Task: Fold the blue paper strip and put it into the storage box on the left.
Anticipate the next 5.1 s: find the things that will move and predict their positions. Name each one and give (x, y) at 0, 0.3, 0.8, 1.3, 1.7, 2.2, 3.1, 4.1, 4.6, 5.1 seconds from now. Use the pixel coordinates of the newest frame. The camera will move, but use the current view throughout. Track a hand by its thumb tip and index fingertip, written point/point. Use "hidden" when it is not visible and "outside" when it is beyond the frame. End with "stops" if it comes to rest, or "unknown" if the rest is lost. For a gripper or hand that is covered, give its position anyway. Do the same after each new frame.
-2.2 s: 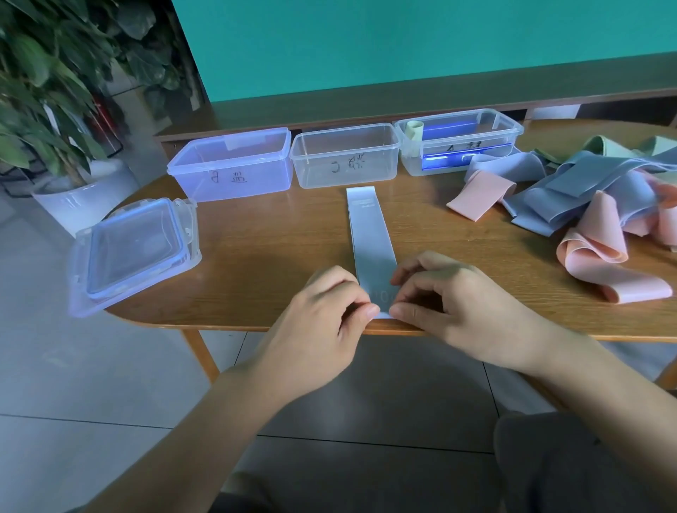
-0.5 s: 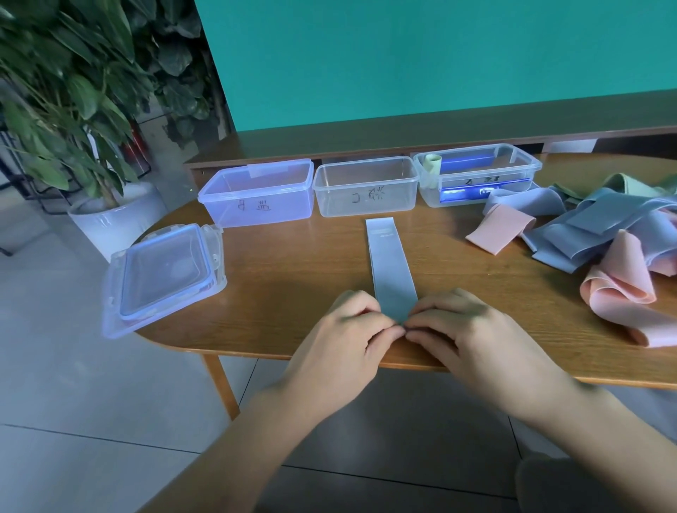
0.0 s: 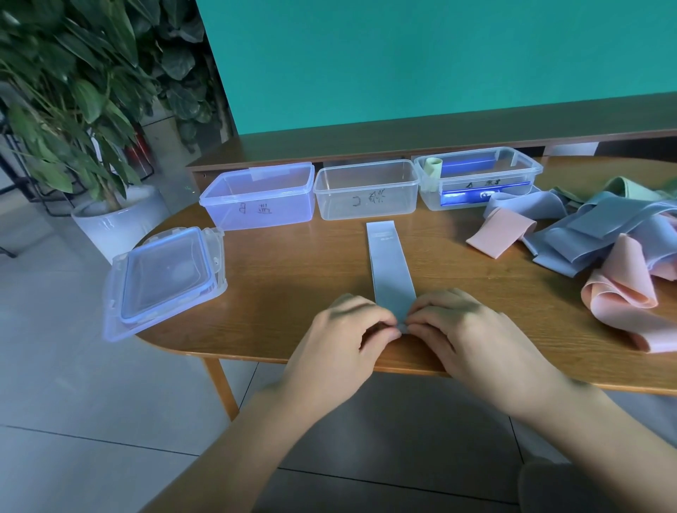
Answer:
left hand: (395, 327)/(393, 323) (394, 319)/(392, 316) (396, 321)/(395, 296) (388, 307)/(388, 307) (389, 310)/(391, 302) (390, 315)/(391, 313) (385, 317)/(391, 314) (388, 306)/(392, 302) (385, 294)/(391, 283) (383, 282)/(385, 273)
right hand: (412, 325)/(407, 332) (414, 320)/(403, 317) (409, 313)/(401, 312) (409, 308)/(404, 308) (410, 305)/(403, 302) (415, 315)/(413, 310) (416, 315)/(414, 316) (412, 302)/(401, 296) (412, 294)/(400, 285) (410, 288)/(398, 275)

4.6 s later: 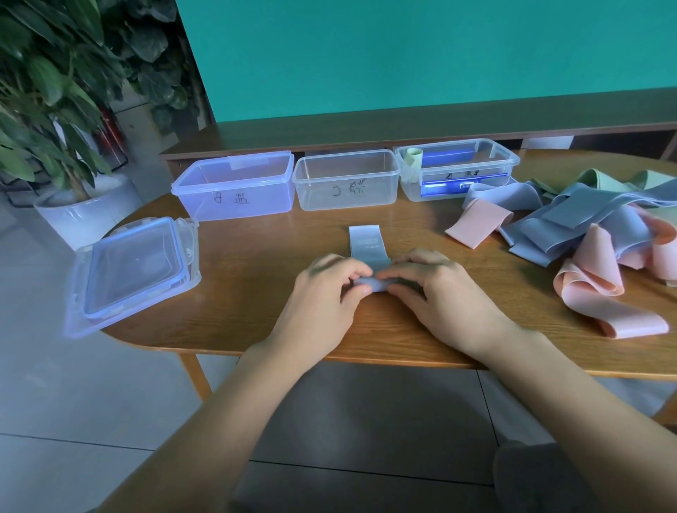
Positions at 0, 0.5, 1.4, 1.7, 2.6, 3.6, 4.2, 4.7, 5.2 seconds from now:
blue paper strip: (369, 257) (368, 253) (367, 245) (367, 246) (367, 235) (363, 223) (357, 216) (355, 205) (269, 165)
left hand: (363, 285)/(369, 273) (361, 273)/(364, 264) (357, 260)/(361, 252) (359, 260)/(363, 245) (356, 240)/(359, 230) (362, 230)/(361, 205) (362, 219)/(362, 206) (354, 208)/(353, 200) (268, 170)/(269, 165)
right hand: (390, 285)/(378, 275) (389, 278)/(377, 266) (386, 260)/(376, 250) (385, 259)/(376, 247) (381, 241)/(372, 229) (372, 228)/(365, 212) (371, 209)/(364, 209) (369, 210)/(365, 199) (286, 170)/(281, 162)

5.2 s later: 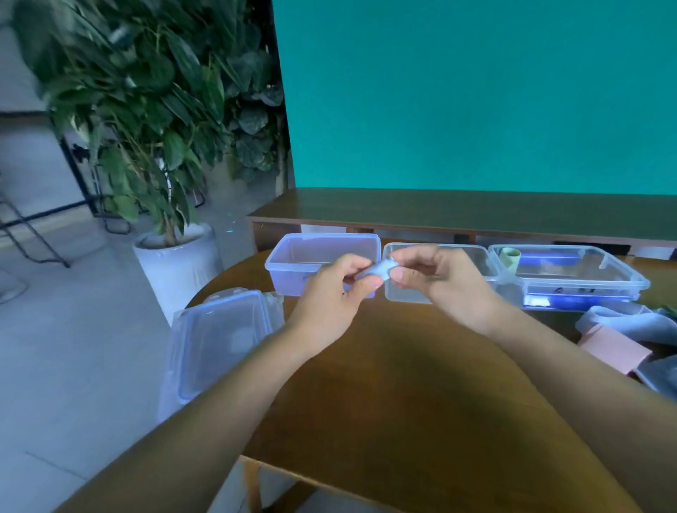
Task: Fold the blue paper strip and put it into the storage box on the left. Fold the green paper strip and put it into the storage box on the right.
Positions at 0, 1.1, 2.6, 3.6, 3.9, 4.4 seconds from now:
blue paper strip: (378, 270) (293, 255) stops
left hand: (376, 274)/(374, 266) (264, 252)/(279, 255) (268, 238)/(277, 240) (639, 399)/(631, 379) outside outside
right hand: (393, 275)/(388, 266) (294, 250)/(301, 243) (309, 244)/(301, 238) outside outside outside

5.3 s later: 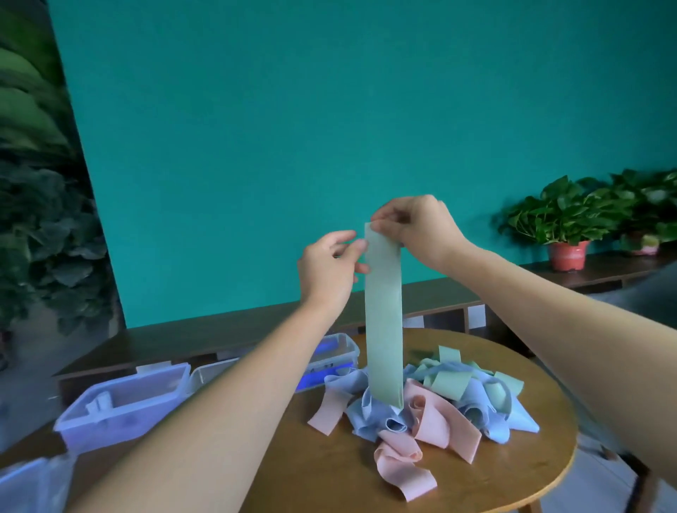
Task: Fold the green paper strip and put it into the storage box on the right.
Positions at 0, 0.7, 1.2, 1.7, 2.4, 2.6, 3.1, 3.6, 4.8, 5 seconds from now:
green paper strip: (384, 315) (189, 403) (140, 511) (209, 497) (219, 487) (216, 490) (216, 490) (214, 494) (215, 487) (216, 487)
left hand: (359, 244)/(355, 236) (211, 234)/(219, 243) (170, 316)/(186, 331) (213, 398)/(217, 392) (210, 410)/(213, 400) (203, 430)/(205, 415) outside/(197, 502) outside outside outside
right hand: (376, 224)/(376, 224) (226, 224)/(225, 234) (197, 333)/(211, 330) (239, 399)/(242, 393) (239, 410)/(243, 415) (238, 428)/(243, 422) outside outside outside outside

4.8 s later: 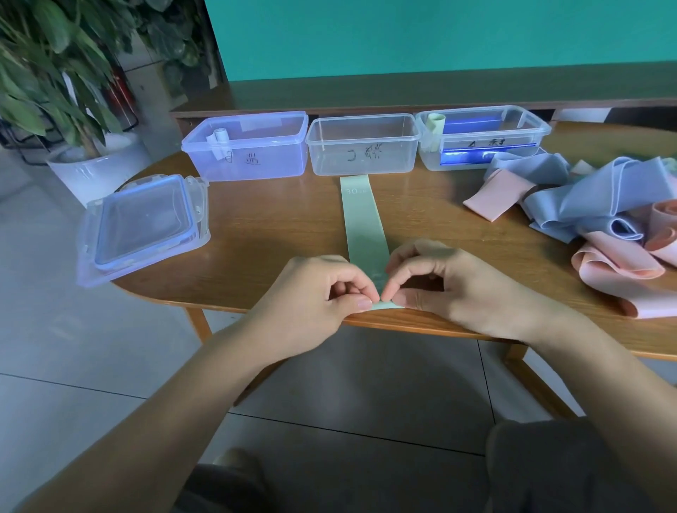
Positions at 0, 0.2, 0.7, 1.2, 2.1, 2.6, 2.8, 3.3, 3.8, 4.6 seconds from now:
green paper strip: (365, 238) (365, 238) (365, 236) (364, 235) (364, 231) (363, 226) (362, 226) (363, 223) (362, 222) (371, 233)
left hand: (366, 298)/(378, 301) (371, 305)/(375, 302) (371, 291)/(360, 297) (365, 284)/(371, 291) (369, 282)/(366, 279) (364, 274)/(363, 277) (366, 273)/(364, 272) (367, 269)/(364, 266) (367, 270)/(367, 258) (359, 274)/(361, 274)
right hand: (392, 305)/(382, 302) (396, 310)/(383, 305) (391, 295)/(395, 294) (388, 289)/(394, 284) (393, 284)/(384, 285) (387, 284)/(375, 276) (387, 284)/(373, 273) (389, 272)/(374, 260) (385, 270)/(376, 261) (393, 291)/(382, 261)

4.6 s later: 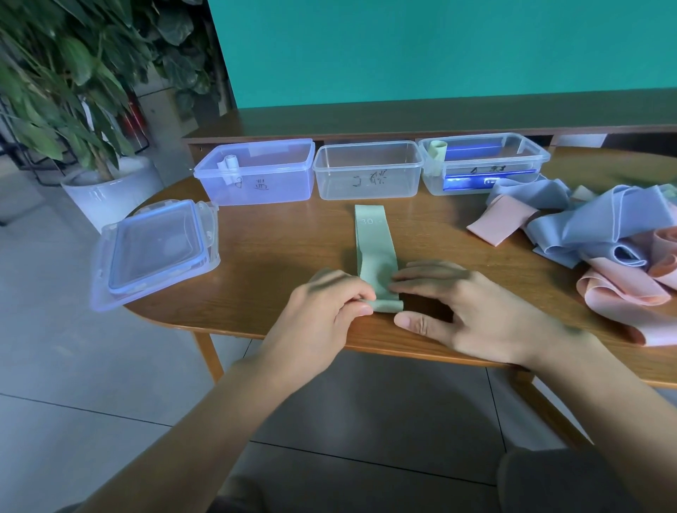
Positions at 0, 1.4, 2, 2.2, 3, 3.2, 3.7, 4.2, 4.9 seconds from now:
left hand: (366, 299)/(368, 299) (374, 301)/(374, 293) (370, 289)/(377, 289) (379, 294)/(381, 287) (378, 291)/(376, 277) (373, 285)/(378, 275) (377, 273)/(377, 276) (372, 275)/(377, 274) (372, 279)/(380, 269)
right hand: (401, 318)/(388, 286) (382, 244)/(380, 228) (384, 245)/(380, 228) (384, 245)/(381, 227) (384, 244)/(381, 227) (384, 244)/(381, 227) (384, 242)/(377, 222) (385, 241)/(374, 223) (377, 233)/(378, 214)

